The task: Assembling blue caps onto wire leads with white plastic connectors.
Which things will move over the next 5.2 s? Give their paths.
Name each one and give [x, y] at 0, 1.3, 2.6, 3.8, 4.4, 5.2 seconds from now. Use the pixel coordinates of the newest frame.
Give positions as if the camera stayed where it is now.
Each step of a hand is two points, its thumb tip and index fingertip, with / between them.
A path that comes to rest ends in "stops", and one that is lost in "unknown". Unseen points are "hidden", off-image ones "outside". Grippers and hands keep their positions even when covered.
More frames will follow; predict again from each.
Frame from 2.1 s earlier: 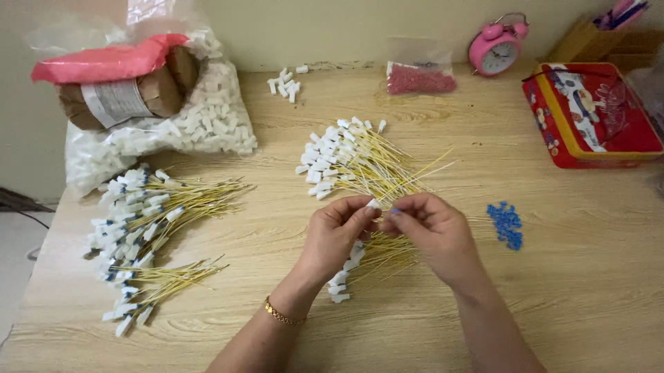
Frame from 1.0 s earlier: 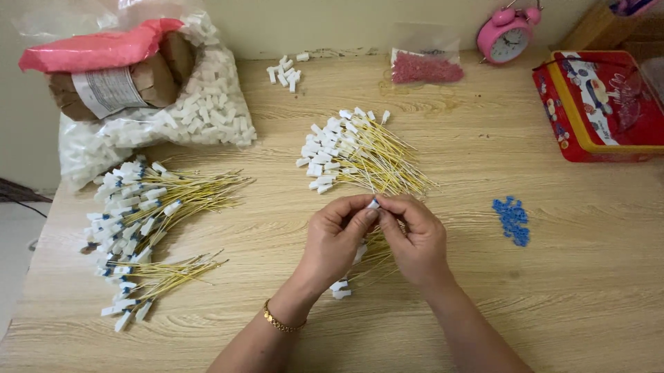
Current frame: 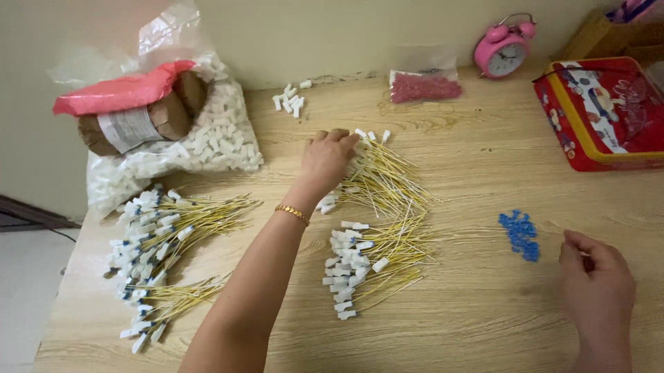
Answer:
yellow and white wire lead with white connector: hidden [323, 100] [417, 161] [402, 161] [398, 168] [400, 183]
left hand: [353, 153]/[355, 136] [289, 150]/[296, 151] [380, 196]/[382, 186] [385, 199]/[385, 190] [390, 204]/[389, 192] [388, 204]/[390, 197]
right hand: [570, 251]/[571, 243] [529, 205]/[526, 203] [416, 182]/[404, 182] [399, 186]/[391, 182] [397, 190]/[390, 184] [392, 209]/[386, 196]

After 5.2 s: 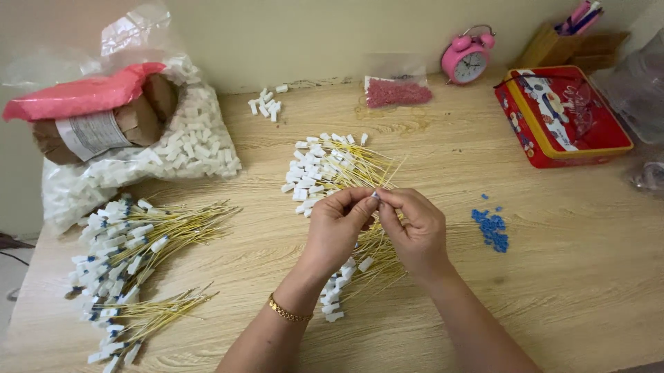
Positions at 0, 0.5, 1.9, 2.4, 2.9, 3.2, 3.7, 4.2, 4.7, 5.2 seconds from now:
yellow and white wire lead with white connector: [387, 180] [374, 218] hidden hidden hidden hidden hidden hidden hidden hidden
yellow and white wire lead with white connector: hidden hidden [333, 137] [367, 160] [373, 174] [375, 180] [370, 184] [368, 231] hidden hidden
yellow and white wire lead with white connector: hidden hidden [303, 122] [303, 122] [303, 122] [303, 122] [303, 122] [303, 122] [311, 116] [325, 134]
small blue cap: hidden hidden [388, 197] [375, 209] [367, 213] [363, 209] [356, 209] hidden hidden hidden
left hand: [375, 201]/[376, 195] [352, 231]/[355, 226] [320, 190]/[316, 175] [351, 214]/[348, 197] [360, 216]/[356, 199] [365, 222]/[360, 202] [361, 217]/[358, 203] [347, 245]/[343, 231] [298, 142]/[290, 137] [305, 156]/[299, 147]
right hand: [382, 205]/[376, 193] [463, 194]/[464, 182] [389, 203]/[389, 192] [376, 208]/[372, 199] [369, 216]/[368, 206] [365, 209]/[363, 205] [365, 223]/[354, 204] [449, 232]/[445, 213] [513, 224]/[516, 216] [484, 202]/[486, 201]

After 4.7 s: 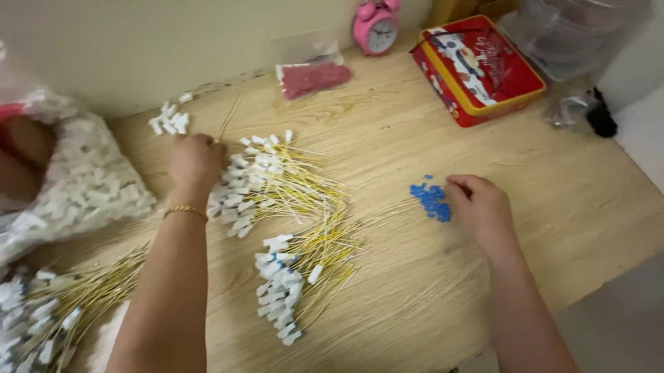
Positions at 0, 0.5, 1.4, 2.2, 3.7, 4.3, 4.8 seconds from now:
yellow and white wire lead with white connector: [225, 122] [217, 149] [282, 204] [285, 215] hidden hidden hidden
left hand: [222, 152]/[212, 149] [209, 175]/[204, 165] [290, 242]/[284, 223] [285, 239]/[282, 221] [247, 167]/[246, 157] [251, 168]/[251, 154] [271, 197]/[265, 179]
right hand: [447, 189]/[448, 180] [416, 174]/[419, 172] [287, 232]/[285, 223] [294, 242]/[281, 226] [426, 179]/[424, 181] [423, 191]/[420, 190] [356, 205]/[346, 192]

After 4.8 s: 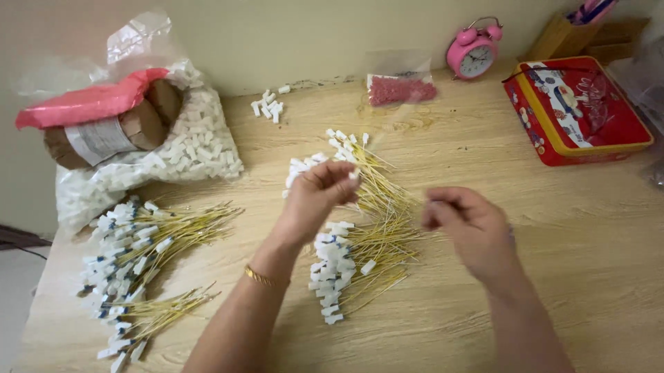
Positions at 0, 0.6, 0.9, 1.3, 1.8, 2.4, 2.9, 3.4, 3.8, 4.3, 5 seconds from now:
yellow and white wire lead with white connector: [377, 140] [381, 172] [385, 175] [390, 180] [386, 183] [373, 225] hidden hidden hidden hidden hidden
yellow and white wire lead with white connector: hidden hidden hidden hidden hidden hidden hidden [369, 138] [398, 205] [399, 203] [393, 192]
left hand: [359, 181]/[355, 165] [365, 215]/[360, 196] [368, 217]/[365, 199] [377, 219]/[376, 202] [375, 216]/[377, 201] [336, 225]/[340, 216] [325, 157]/[329, 152] [327, 175]/[326, 156] [351, 218]/[359, 204] [353, 218]/[359, 204] [373, 231]/[370, 212]
right hand: [436, 208]/[429, 193] [383, 217]/[382, 207] [381, 209]/[380, 201] [381, 208]/[376, 203] [380, 212]/[374, 201] [474, 236]/[471, 215] [536, 250]/[535, 239] [507, 215]/[510, 220] [526, 207]/[530, 205] [532, 203]/[533, 202] [379, 218]/[371, 210]

